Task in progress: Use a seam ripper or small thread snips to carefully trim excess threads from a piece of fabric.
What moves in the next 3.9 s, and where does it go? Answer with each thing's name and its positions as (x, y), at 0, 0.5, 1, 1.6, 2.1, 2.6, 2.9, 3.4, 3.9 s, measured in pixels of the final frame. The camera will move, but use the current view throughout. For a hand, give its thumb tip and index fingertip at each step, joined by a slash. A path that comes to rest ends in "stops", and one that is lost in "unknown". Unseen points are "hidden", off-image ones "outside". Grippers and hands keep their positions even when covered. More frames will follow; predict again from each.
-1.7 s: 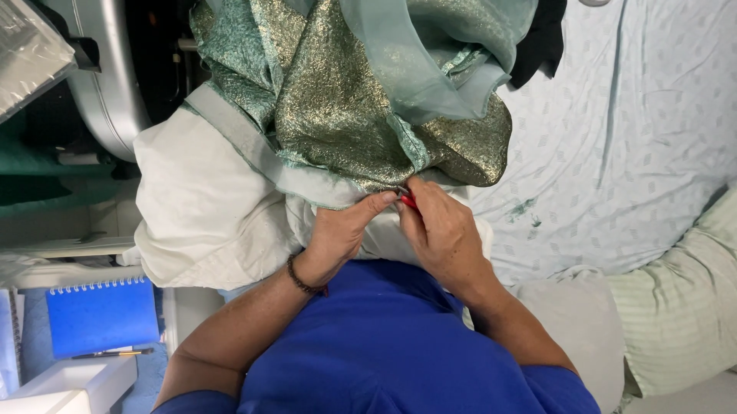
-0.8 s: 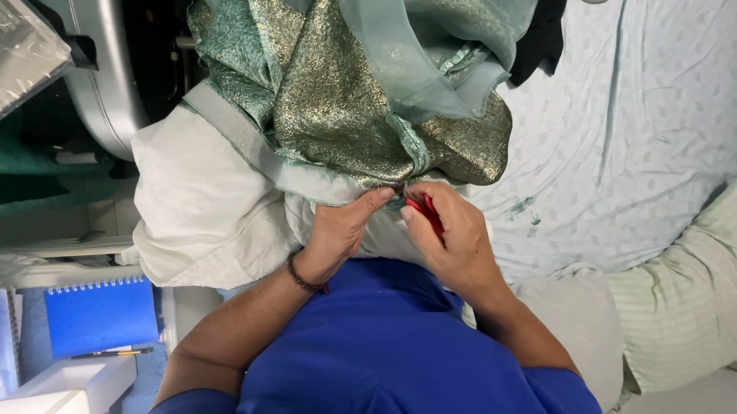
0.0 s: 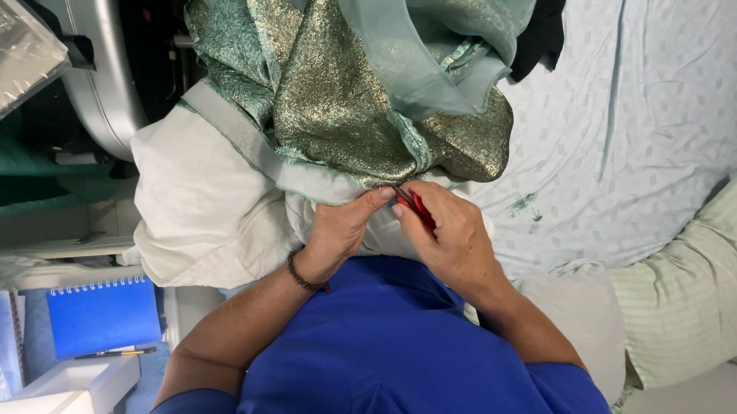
left hand: (399, 186)/(382, 158) (399, 188)/(384, 161) (401, 190)/(386, 164) (400, 190)/(385, 163) (400, 188)/(386, 169) (401, 186)/(388, 168) (401, 189)/(390, 175) (405, 185)/(393, 192) (403, 187)/(391, 191)
right hand: (398, 203)/(401, 190) (398, 202)/(401, 187) (400, 202)/(402, 190) (400, 205)/(400, 193) (400, 202)/(401, 190) (398, 204)/(401, 191) (401, 206)/(403, 195) (399, 207)/(402, 196) (411, 207)/(416, 196)

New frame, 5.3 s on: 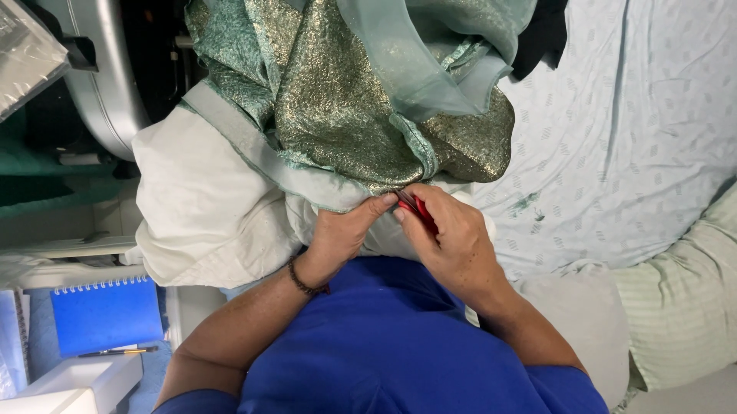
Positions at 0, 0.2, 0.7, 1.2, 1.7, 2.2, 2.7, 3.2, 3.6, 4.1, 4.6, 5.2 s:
left hand: (395, 195)/(390, 181) (395, 196)/(389, 179) (402, 191)/(387, 197) (404, 190)/(387, 201) (401, 191)/(390, 200) (393, 197)/(390, 184) (397, 192)/(390, 187) (400, 190)/(388, 202) (391, 201)/(391, 187) (400, 192)/(392, 200) (399, 195)/(392, 199) (401, 193)/(389, 206)

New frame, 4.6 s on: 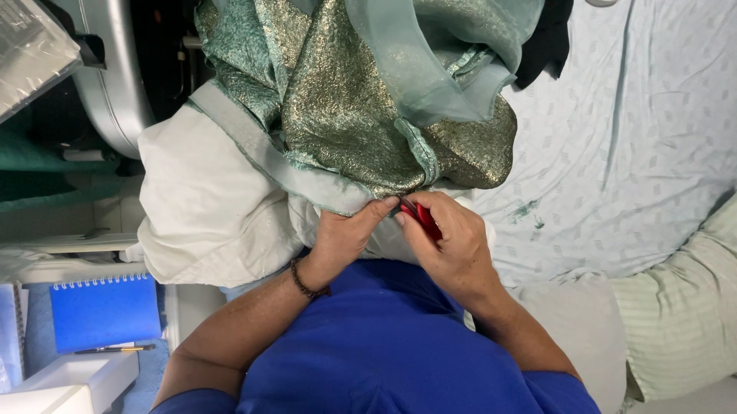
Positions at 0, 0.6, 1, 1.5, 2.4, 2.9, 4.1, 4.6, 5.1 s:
red thread snips: (421, 216) (426, 211) (443, 209) (430, 200) (454, 202) (430, 210) stops
left hand: (401, 195)/(394, 199) (403, 194)/(392, 206) (395, 187)/(390, 191) (387, 194)/(377, 172) (404, 192)/(391, 168) (401, 195)/(384, 161) (410, 196)/(398, 174) (406, 194)/(397, 176) (408, 190)/(396, 169)
right hand: (401, 211)/(405, 202) (403, 212)/(410, 202) (416, 204)/(426, 190) (409, 194)/(408, 185) (435, 197)/(437, 183) (413, 210)/(413, 197) stops

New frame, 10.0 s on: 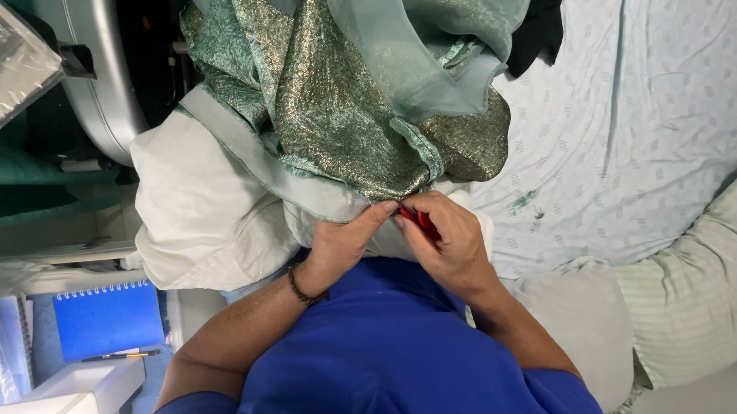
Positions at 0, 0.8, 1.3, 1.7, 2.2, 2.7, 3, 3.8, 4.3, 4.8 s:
red thread snips: (419, 220) (419, 219) (420, 226) (435, 203) (431, 206) (452, 206) (567, 193) (454, 207) (452, 199) (437, 221)
green and gold metallic fabric: (349, 98) (347, 100) (345, 101) (345, 100) (347, 100) (352, 104) (359, 101) (365, 107) (353, 104) (352, 102)
left hand: (392, 202)/(387, 181) (392, 204)/(380, 177) (390, 198)/(377, 173) (387, 199)/(382, 179) (388, 203)/(384, 191) (389, 194)/(383, 187) (393, 206)/(383, 182) (411, 207)/(402, 180) (403, 198)/(390, 168) (402, 199)/(386, 170)
right hand: (399, 215)/(401, 206) (399, 218)/(404, 202) (396, 228)/(402, 212) (412, 198)/(415, 171) (414, 193)/(404, 193) (434, 197)/(428, 197) (555, 191)/(552, 187) (430, 197)/(426, 186) (430, 187)/(425, 183) (419, 226)/(420, 213)

